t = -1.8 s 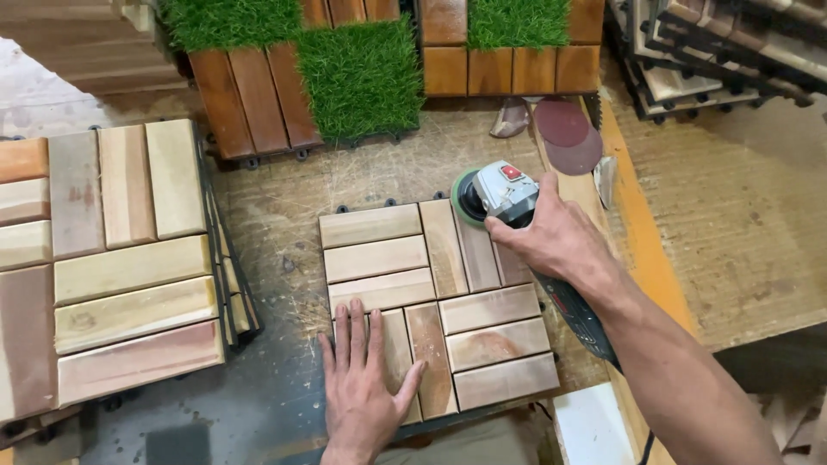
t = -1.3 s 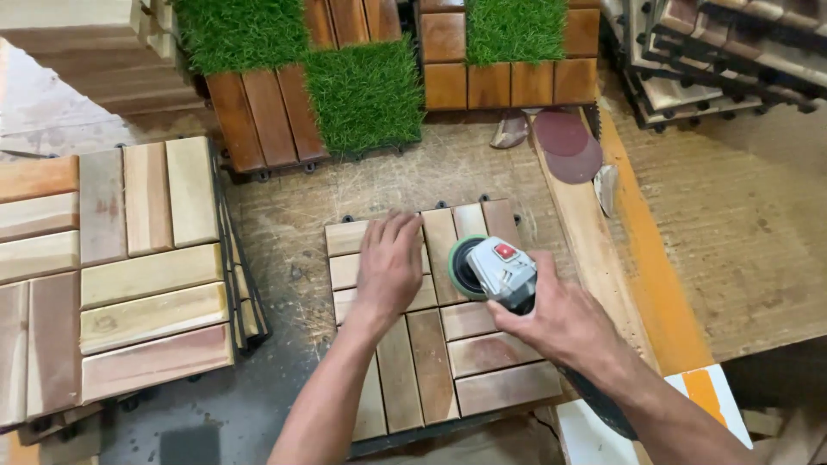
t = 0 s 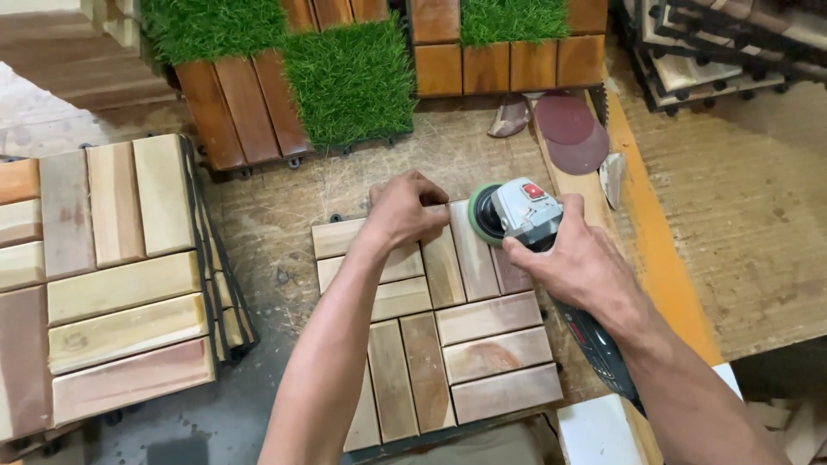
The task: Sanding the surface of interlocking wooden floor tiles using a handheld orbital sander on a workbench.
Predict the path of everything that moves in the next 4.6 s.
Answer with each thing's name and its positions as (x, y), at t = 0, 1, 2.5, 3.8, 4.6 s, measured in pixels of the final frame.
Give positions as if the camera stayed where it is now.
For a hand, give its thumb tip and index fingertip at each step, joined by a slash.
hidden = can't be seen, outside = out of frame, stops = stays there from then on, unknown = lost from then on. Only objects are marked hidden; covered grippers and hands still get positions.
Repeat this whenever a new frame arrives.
handheld orbital sander with green pad: (538, 230) (530, 232) (498, 264) (394, 249) (391, 350)
left hand: (446, 215)/(447, 203) (406, 202)/(421, 183) (413, 391)/(339, 335) (419, 444)/(332, 366) outside/(259, 412)
right hand: (505, 242)/(560, 205) (497, 247)/(551, 208) (474, 285)/(511, 237) (369, 270)/(415, 230) (372, 385)/(399, 314)

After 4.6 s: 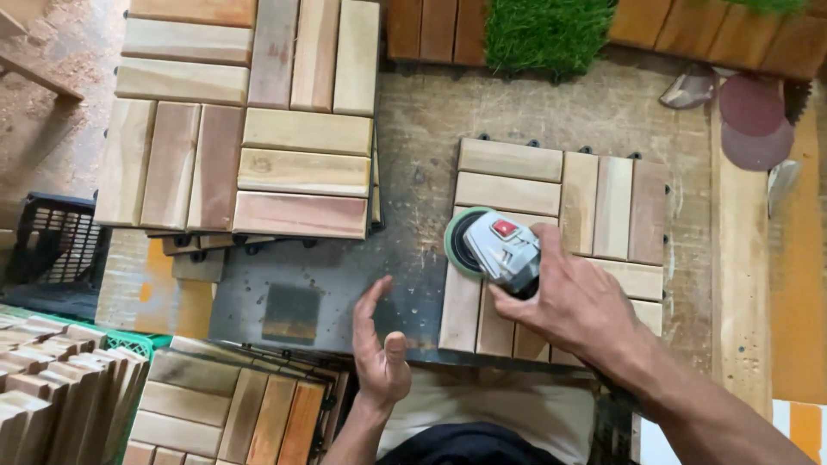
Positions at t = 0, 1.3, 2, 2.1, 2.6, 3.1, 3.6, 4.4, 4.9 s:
handheld orbital sander with green pad: (517, 269) (629, 391) (710, 422) (709, 411) (723, 367) (624, 353) (597, 319) (554, 297) (522, 248)
left hand: (394, 339)/(382, 283) (485, 348)/(462, 273) (495, 351)/(465, 273) (497, 358)/(468, 275) (500, 355)/(468, 274) (502, 352)/(467, 272) (504, 352)/(463, 271) (496, 352)/(450, 275) (494, 348)/(446, 276)
right hand: (492, 293)/(532, 239) (595, 408)/(648, 356) (669, 427)/(733, 392) (672, 417)/(735, 387) (684, 372)/(748, 347) (591, 371)/(646, 317) (567, 337)/(614, 285) (527, 317)/(573, 263) (497, 269)/(541, 214)

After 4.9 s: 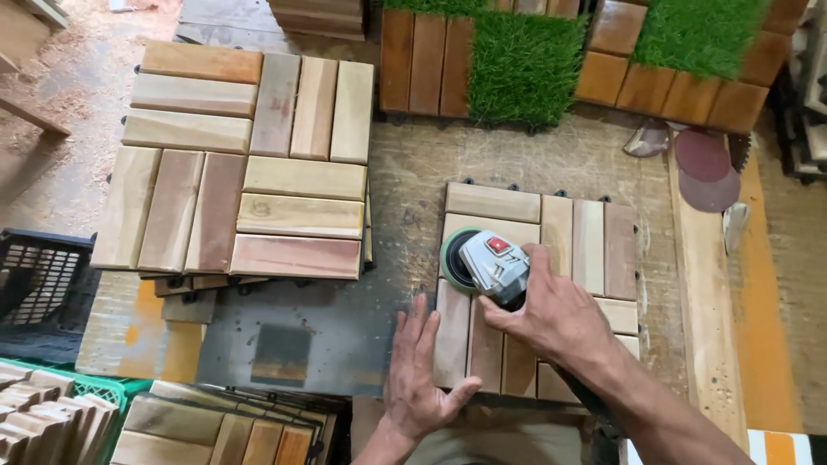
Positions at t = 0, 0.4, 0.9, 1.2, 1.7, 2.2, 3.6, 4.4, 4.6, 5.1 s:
handheld orbital sander with green pad: (505, 284) (487, 239) (563, 210) (620, 214) (677, 227) (613, 208) (511, 272) (589, 332) (582, 352) (567, 335)
left hand: (482, 383)/(435, 313) (483, 380)/(440, 312) (485, 365)/(454, 309) (484, 365)/(454, 309) (483, 365)/(453, 309) (483, 363)/(454, 309) (482, 361)/(442, 311) (470, 262)/(463, 221) (472, 257)/(464, 215) (465, 255)/(462, 216)
right hand: (483, 305)/(521, 252) (465, 257)/(506, 219) (536, 219)/(586, 192) (591, 221)/(648, 195) (640, 217)/(701, 217) (580, 200)/(635, 204) (481, 286)/(530, 247) (561, 344)/(607, 312) (559, 366)/(602, 326) (545, 346)/(585, 311)

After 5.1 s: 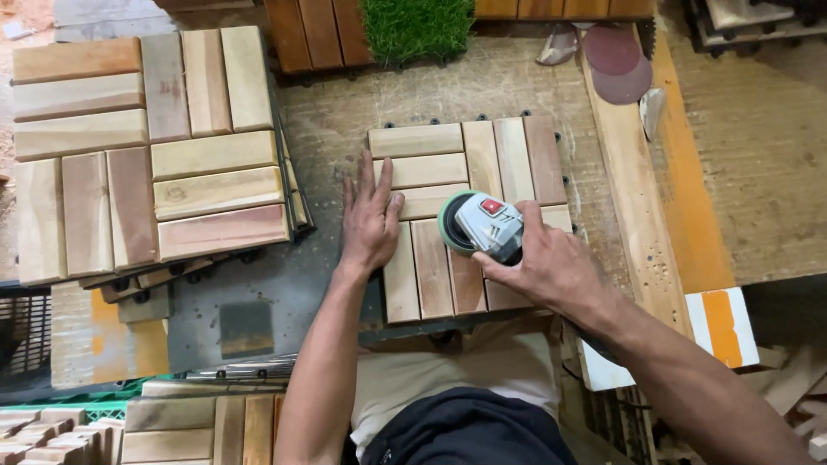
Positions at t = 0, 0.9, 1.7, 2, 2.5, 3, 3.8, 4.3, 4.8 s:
handheld orbital sander with green pad: (501, 244) (511, 253) (513, 284) (511, 301) (496, 302) (464, 300) (554, 223) (544, 310) (593, 300)
left hand: (402, 196)/(391, 158) (402, 196)/(390, 160) (404, 197)/(391, 161) (402, 196)/(390, 161) (404, 195)/(392, 160) (385, 188)/(377, 156) (393, 197)/(381, 161) (415, 212)/(384, 161) (415, 210)/(384, 161)
right hand: (481, 258)/(516, 219) (487, 269)/(523, 225) (494, 311)/(521, 253) (494, 329)/(514, 266) (481, 330)/(505, 272) (447, 333)/(466, 257) (524, 240)/(573, 199) (514, 333)/(556, 286) (565, 307)/(611, 275)

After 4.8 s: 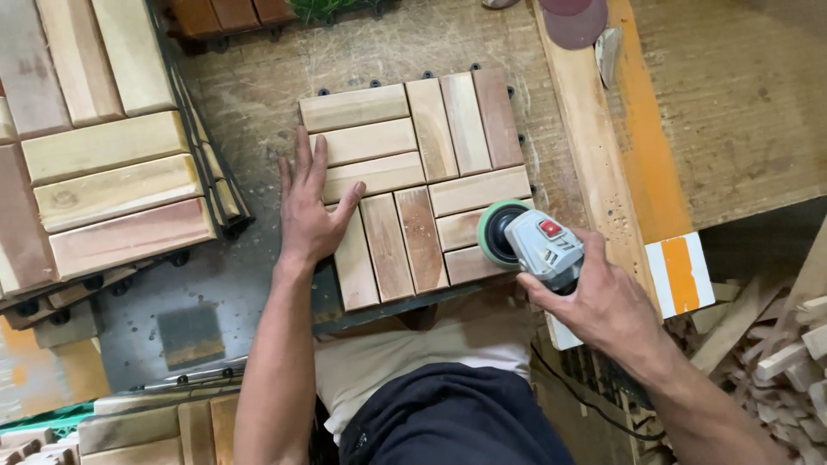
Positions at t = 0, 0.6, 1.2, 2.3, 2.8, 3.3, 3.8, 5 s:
handheld orbital sander with green pad: (557, 266) (572, 199) (495, 86) (371, 97) (541, 92) (511, 172) (504, 71) (486, 112)
left hand: (365, 187)/(324, 134) (368, 189)/(325, 136) (424, 216)/(377, 163) (438, 249)/(401, 200) (413, 152)/(370, 111) (387, 127)/(352, 89) (374, 122)/(349, 88) (364, 121)/(348, 90)
right hand: (529, 277)/(575, 238) (541, 210)/(595, 179) (460, 98)/(528, 54) (341, 110)/(392, 74) (503, 104)/(562, 78) (483, 190)/(528, 149) (470, 99)/(507, 35) (462, 138)/(467, 66)

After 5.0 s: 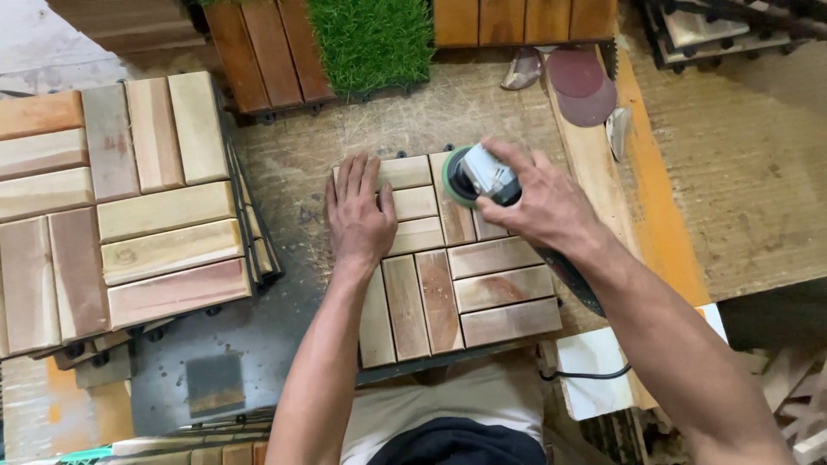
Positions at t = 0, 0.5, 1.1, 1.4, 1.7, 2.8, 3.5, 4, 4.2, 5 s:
handheld orbital sander with green pad: (501, 187) (497, 205) (520, 245) (577, 267) (514, 256) (540, 222) (512, 307) (564, 327) (573, 341) (575, 238)
left hand: (388, 187)/(376, 160) (406, 200)/(379, 165) (391, 192)/(373, 161) (388, 191)/(371, 162) (387, 191)/(371, 161) (380, 191)/(371, 164) (380, 187)/(373, 162) (406, 216)/(381, 173) (415, 259)/(388, 212) (443, 331)/(397, 276)
right hand: (479, 210)/(485, 147) (474, 224)/(479, 166) (494, 263)/(502, 203) (545, 279)/(562, 224) (486, 269)/(500, 211) (511, 237)/(530, 179) (490, 326)/(490, 259) (535, 345)/(546, 272) (545, 359)/(558, 287) (550, 250)/(564, 192)

